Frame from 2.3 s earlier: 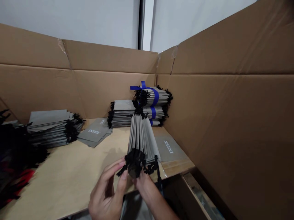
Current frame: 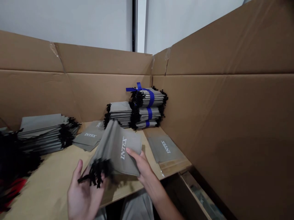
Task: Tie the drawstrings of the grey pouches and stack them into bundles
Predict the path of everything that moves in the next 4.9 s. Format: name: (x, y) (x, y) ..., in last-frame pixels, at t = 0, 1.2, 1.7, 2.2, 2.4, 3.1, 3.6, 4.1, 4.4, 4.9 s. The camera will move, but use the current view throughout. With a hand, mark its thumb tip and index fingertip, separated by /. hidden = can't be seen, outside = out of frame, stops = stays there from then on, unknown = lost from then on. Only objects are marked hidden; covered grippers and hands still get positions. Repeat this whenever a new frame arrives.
stack of grey INTEX drawstring pouches: (117, 153) (113, 167) (115, 168) (110, 167) (110, 168) (113, 168) (113, 168) (115, 166) (115, 167) (114, 169)
left hand: (86, 163)/(92, 161) (107, 171)/(102, 167) (104, 174)/(101, 166) unknown
right hand: (127, 148)/(127, 147) (122, 164)/(124, 154) (121, 171)/(123, 160) (119, 169)/(121, 155) (118, 169)/(120, 155) (119, 169)/(121, 156) (118, 168)/(120, 156) (120, 166)/(121, 156) (119, 166)/(120, 156) (118, 169)/(120, 158)

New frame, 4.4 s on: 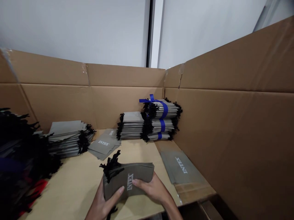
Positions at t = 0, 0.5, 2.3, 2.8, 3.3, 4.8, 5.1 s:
stack of grey INTEX drawstring pouches: (128, 180) (127, 182) hidden (129, 160) hidden hidden hidden
left hand: (120, 185)/(113, 174) (118, 184)/(109, 170) (98, 146)/(100, 148) (95, 132)/(93, 131) (90, 132)/(90, 134) (86, 131)/(87, 131) (87, 130)/(89, 130)

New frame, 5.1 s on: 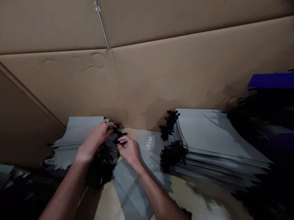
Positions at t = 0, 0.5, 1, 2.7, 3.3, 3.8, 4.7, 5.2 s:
left hand: (111, 129)/(114, 127) (115, 123)/(112, 127) (112, 129)/(115, 128) unknown
right hand: (118, 145)/(115, 140) (120, 146)/(117, 139) (121, 128)/(119, 129) (112, 133)/(113, 133) (113, 135)/(113, 134) (114, 136)/(114, 135) (114, 135)/(114, 133) (116, 129)/(114, 129)

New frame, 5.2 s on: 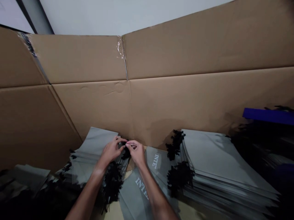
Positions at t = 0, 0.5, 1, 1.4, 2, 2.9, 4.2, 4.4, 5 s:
right hand: (126, 143)/(125, 144) (126, 144)/(125, 146) (123, 143)/(125, 145) (125, 142)/(126, 144) (126, 141)/(127, 142) (133, 139)/(134, 140) (129, 144)/(130, 148) (128, 142)/(129, 148) (126, 144)/(127, 149)

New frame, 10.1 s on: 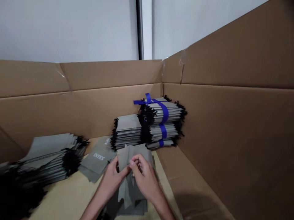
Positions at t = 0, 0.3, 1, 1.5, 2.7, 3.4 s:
stack of grey INTEX drawstring pouches: (133, 183) (122, 194) stops
single grey drawstring pouch: (127, 171) (116, 182) (120, 175) (119, 179) (105, 143) (109, 143)
right hand: (135, 161)/(133, 166) (117, 164)/(121, 170) (122, 160)/(128, 169) (119, 166)/(124, 174) (109, 143)/(102, 142) (106, 144)/(115, 138)

